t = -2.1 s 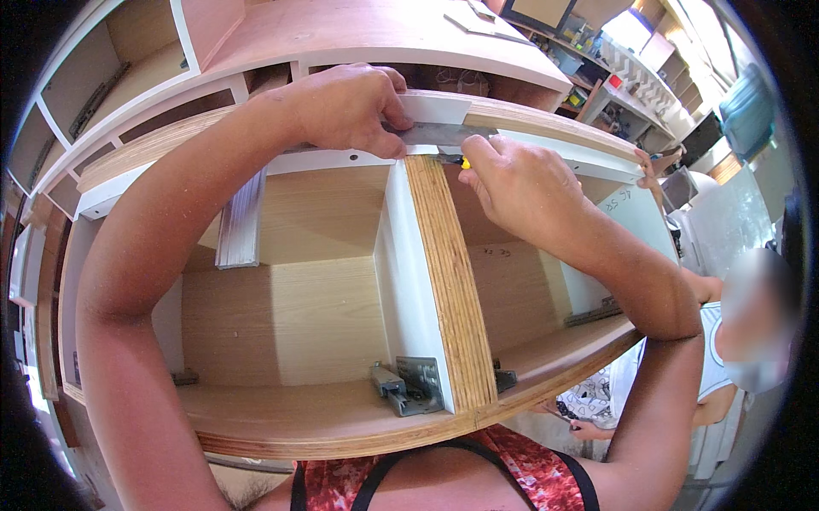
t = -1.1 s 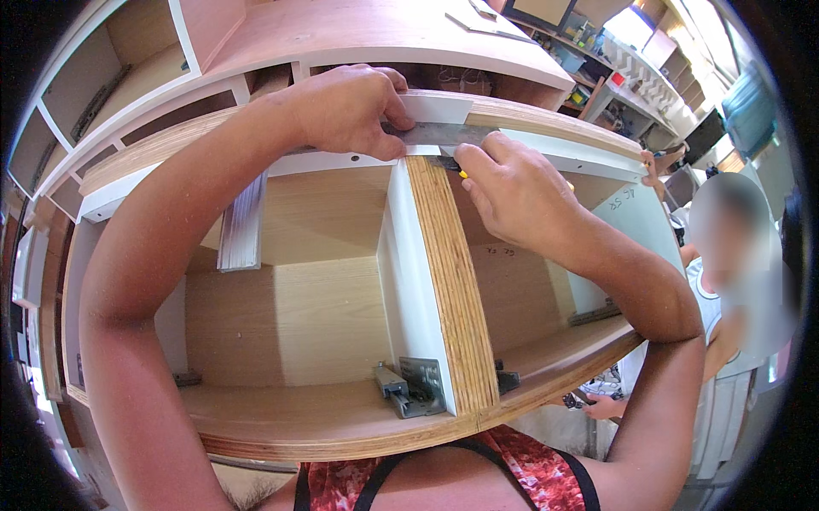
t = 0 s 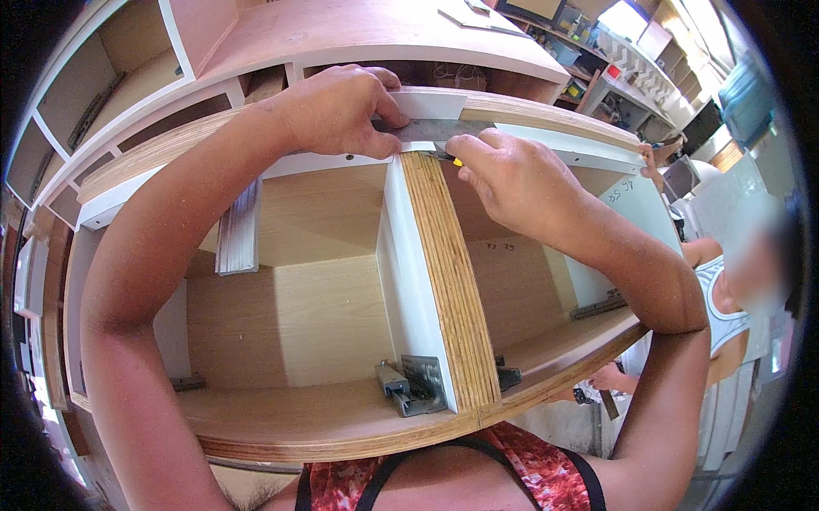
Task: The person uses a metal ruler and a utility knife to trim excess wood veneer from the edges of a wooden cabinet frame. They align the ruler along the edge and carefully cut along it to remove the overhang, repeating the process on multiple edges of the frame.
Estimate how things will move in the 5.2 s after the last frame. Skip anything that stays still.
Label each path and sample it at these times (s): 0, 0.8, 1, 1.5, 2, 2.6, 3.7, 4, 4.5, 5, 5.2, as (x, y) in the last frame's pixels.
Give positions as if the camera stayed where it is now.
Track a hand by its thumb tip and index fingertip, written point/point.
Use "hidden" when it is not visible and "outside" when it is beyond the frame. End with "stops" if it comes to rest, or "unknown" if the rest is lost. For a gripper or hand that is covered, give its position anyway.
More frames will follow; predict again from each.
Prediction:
metal try square ruler: (425, 130) (381, 140) (360, 140) (353, 139) (346, 139) (348, 139) (343, 139) (347, 139) stops
yellow and black utility knife: (456, 161) (485, 162) (485, 161) (447, 155) (457, 160) (442, 155) (454, 155) (457, 172) (451, 168) (451, 149) (452, 143)
left hand: (388, 149)/(395, 122) (402, 135)/(424, 125) (399, 138)/(427, 129) (400, 142)/(422, 130) (399, 140)/(421, 129) (402, 139)/(424, 127) (398, 139)/(423, 128) (405, 140)/(429, 128) (401, 137)/(428, 126) (401, 135)/(434, 125) (405, 136)/(438, 125)
right hand: (462, 171)/(467, 158) (472, 179)/(456, 158) (471, 179)/(458, 162) (473, 168)/(465, 156) (468, 169)/(466, 156) (472, 172)/(463, 159) (468, 165)/(461, 147) (472, 185)/(458, 155) (464, 177)/(461, 163) (463, 152)/(467, 149) (462, 149)/(463, 146)

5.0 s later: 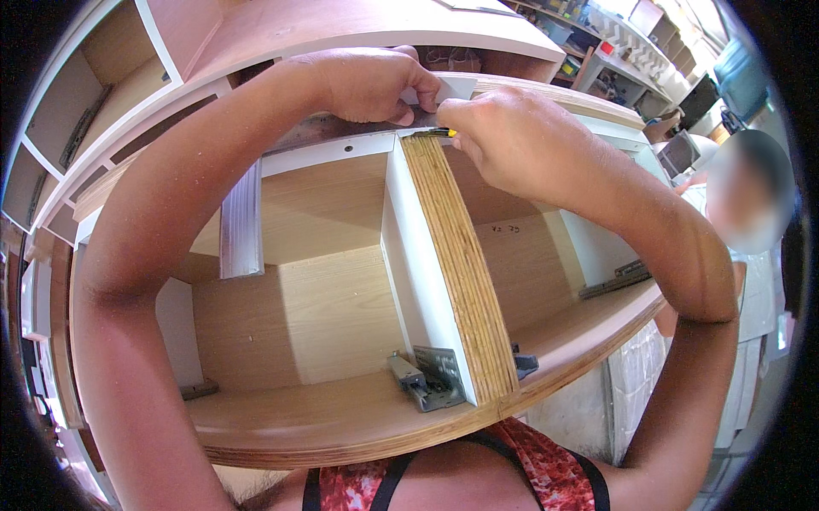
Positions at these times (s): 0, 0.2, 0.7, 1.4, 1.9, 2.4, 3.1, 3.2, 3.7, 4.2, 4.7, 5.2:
metal try square ruler: (343, 128) (345, 128) (348, 131) (340, 131) (339, 130) (334, 133) (349, 136) (350, 136) (341, 131) (330, 125) (326, 153) (325, 160)
yellow and black utility knife: (450, 133) (451, 127) (454, 159) (455, 134) (451, 125) (454, 134) (497, 101) (500, 123) (449, 125) (425, 124) (430, 131) (424, 132)
small veneer offcut: (415, 132) (415, 132) (415, 132) (415, 132) (415, 132) (415, 132) (415, 132) (415, 132) (415, 132) (402, 130) (402, 141) (392, 146)
left hand: (398, 122)/(431, 110) (401, 123)/(434, 110) (401, 127)/(428, 114) (404, 128)/(428, 117) (406, 125)/(427, 114) (397, 127)/(420, 115) (405, 123)/(434, 117) (405, 125)/(432, 119) (392, 113)/(431, 107) (380, 106)/(416, 100) (367, 129)/(396, 96) (374, 119)/(404, 85)
right hand: (463, 136)/(467, 132) (462, 133)/(462, 129) (467, 169)/(460, 149) (470, 142)/(458, 128) (464, 140)/(445, 126) (471, 145)/(458, 128) (498, 124)/(487, 110) (492, 142)/(491, 123) (441, 143)/(448, 125) (434, 129)/(438, 115) (434, 137)/(438, 116) (431, 112)/(440, 103)

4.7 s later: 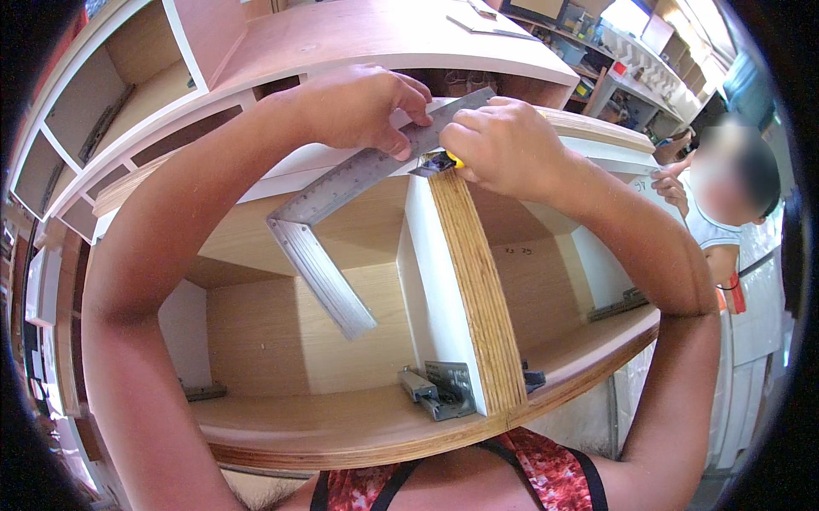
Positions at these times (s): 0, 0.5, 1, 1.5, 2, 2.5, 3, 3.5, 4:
metal try square ruler: (354, 175) (353, 182) (367, 172) (361, 176) (369, 173) (372, 159) (259, 152) (360, 98) (384, 121)
yellow and black utility knife: (453, 160) (450, 163) (580, 191) (557, 182) (519, 148) (514, 152) (511, 149) (511, 150) (533, 148)
white rectangular laminate piece: (442, 106) (442, 106) (442, 106) (442, 106) (442, 106) (442, 106) (442, 106) (442, 106) (462, 141)
small veneer offcut: (429, 170) (423, 176) (556, 210) (546, 206) (501, 170) (499, 175) (498, 173) (495, 172) (519, 171)
left hand: (395, 155)/(422, 124) (401, 145)/(431, 114) (398, 141)/(448, 95) (396, 144)/(446, 88) (391, 141)/(437, 68) (391, 131)/(411, 64) (267, 42)/(283, 52) (362, 146)/(343, 99) (368, 161)/(352, 122)
right hand: (457, 165)/(462, 145) (457, 144)/(466, 136) (580, 199)/(582, 184) (558, 199)/(550, 187) (514, 169)/(482, 133) (512, 172)/(470, 131) (510, 174)/(466, 140) (508, 174)/(465, 139) (533, 170)/(490, 135)

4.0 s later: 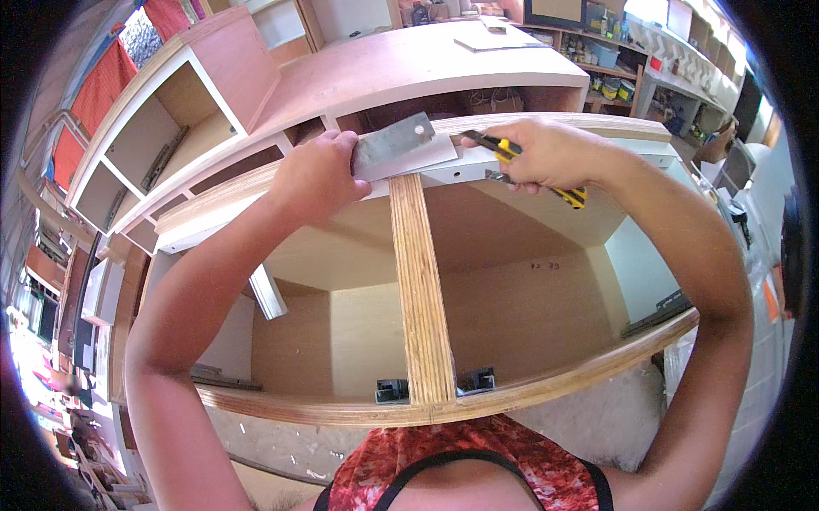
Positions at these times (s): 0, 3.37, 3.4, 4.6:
metal try square ruler: (374, 149) (533, 475) (552, 470) (708, 323)
yellow and black utility knife: (511, 151) (630, 457) (634, 457) (724, 354)
white rectangular laminate piece: (420, 156) (577, 486) (595, 479) (733, 318)
left hand: (363, 185)/(348, 154) outside/(527, 474) (546, 504)/(552, 467) (702, 341)/(702, 319)
right hand: (510, 173)/(470, 147) (629, 446)/(634, 442) (634, 445)/(639, 441) (722, 348)/(723, 340)

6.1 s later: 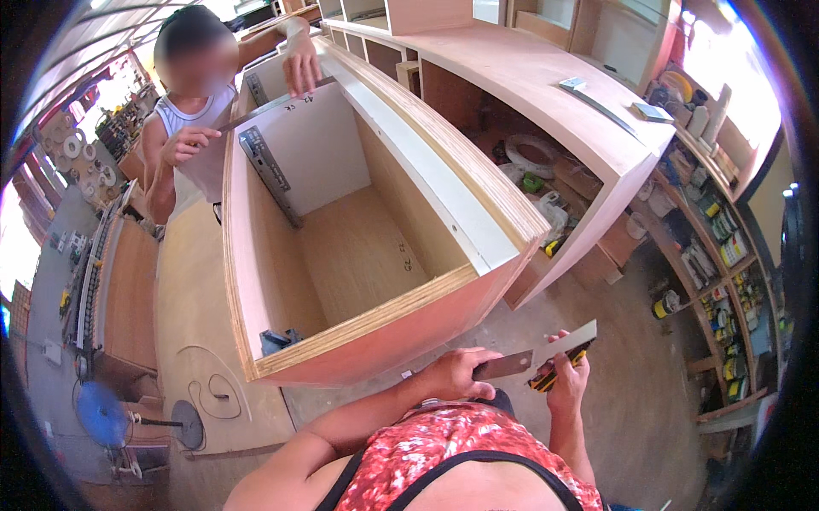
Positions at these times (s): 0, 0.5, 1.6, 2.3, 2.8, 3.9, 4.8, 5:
metal try square ruler: (502, 367) (466, 354) outside (350, 257) (411, 233) (462, 239) (481, 254) (470, 257)
yellow and black utility knife: (557, 367) (525, 284) (504, 229) (588, 272) (574, 284) (592, 260) (604, 265) (603, 266)
white rectangular laminate piece: (566, 342) (517, 276) (502, 217) (544, 228) (544, 228) hidden hidden hidden
left hand: (491, 399)/(500, 358) (484, 374)/(465, 354) outside/(301, 492) (401, 37)/(356, 101) (409, 103)/(399, 132) (418, 221)/(444, 153) (435, 236)/(443, 223) (430, 244)/(435, 232)
right hand: (555, 354)/(558, 335) (515, 288)/(518, 278) (497, 230)/(502, 229) (568, 281)/(564, 266) (533, 313)/(538, 248) (576, 251)/(576, 234) (590, 259)/(587, 240) (586, 264)/(586, 242)

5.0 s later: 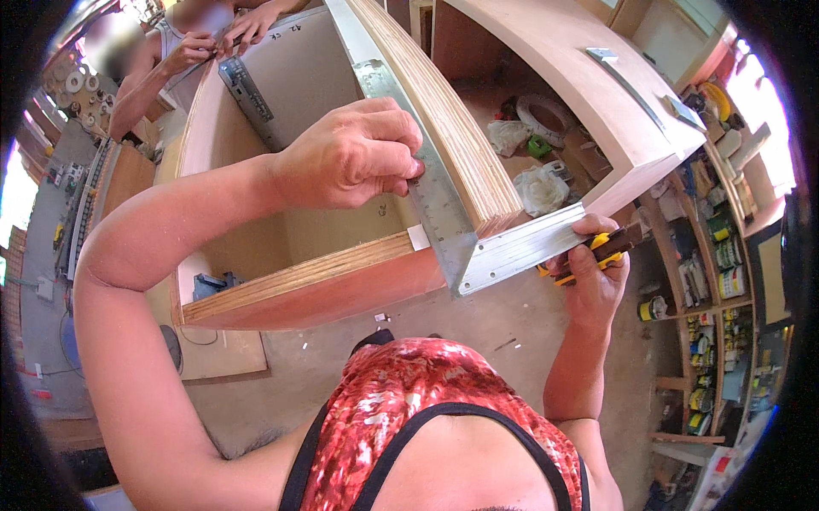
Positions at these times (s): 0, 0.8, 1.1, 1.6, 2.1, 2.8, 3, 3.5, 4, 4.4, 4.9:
metal try square ruler: (442, 211) (505, 232) (506, 232) (516, 237) (523, 245) (520, 244) (520, 244) (517, 242) (523, 241) stops
yellow and black utility knife: (591, 253) (643, 352) (625, 325) (581, 307) (593, 304) (592, 339) (589, 328) (588, 318) (550, 319) (539, 306) (532, 297)
left hand: (399, 190)/(405, 177) (458, 210)/(471, 199) (477, 218)/(488, 208) (479, 227)/(485, 201) (484, 235)/(492, 220) (482, 231)/(488, 218) (484, 231)/(490, 219) (484, 236)/(488, 219) (489, 233)/(492, 218) stops
right hand: (572, 246)/(577, 222) (620, 363)/(641, 318) (587, 346)/(620, 294) (533, 308)/(572, 281) (561, 317)/(587, 281) (568, 374)/(605, 286) (561, 369)/(605, 285) (562, 369)/(597, 302) (557, 390)/(562, 301) (552, 383)/(550, 293) (547, 381)/(546, 300)

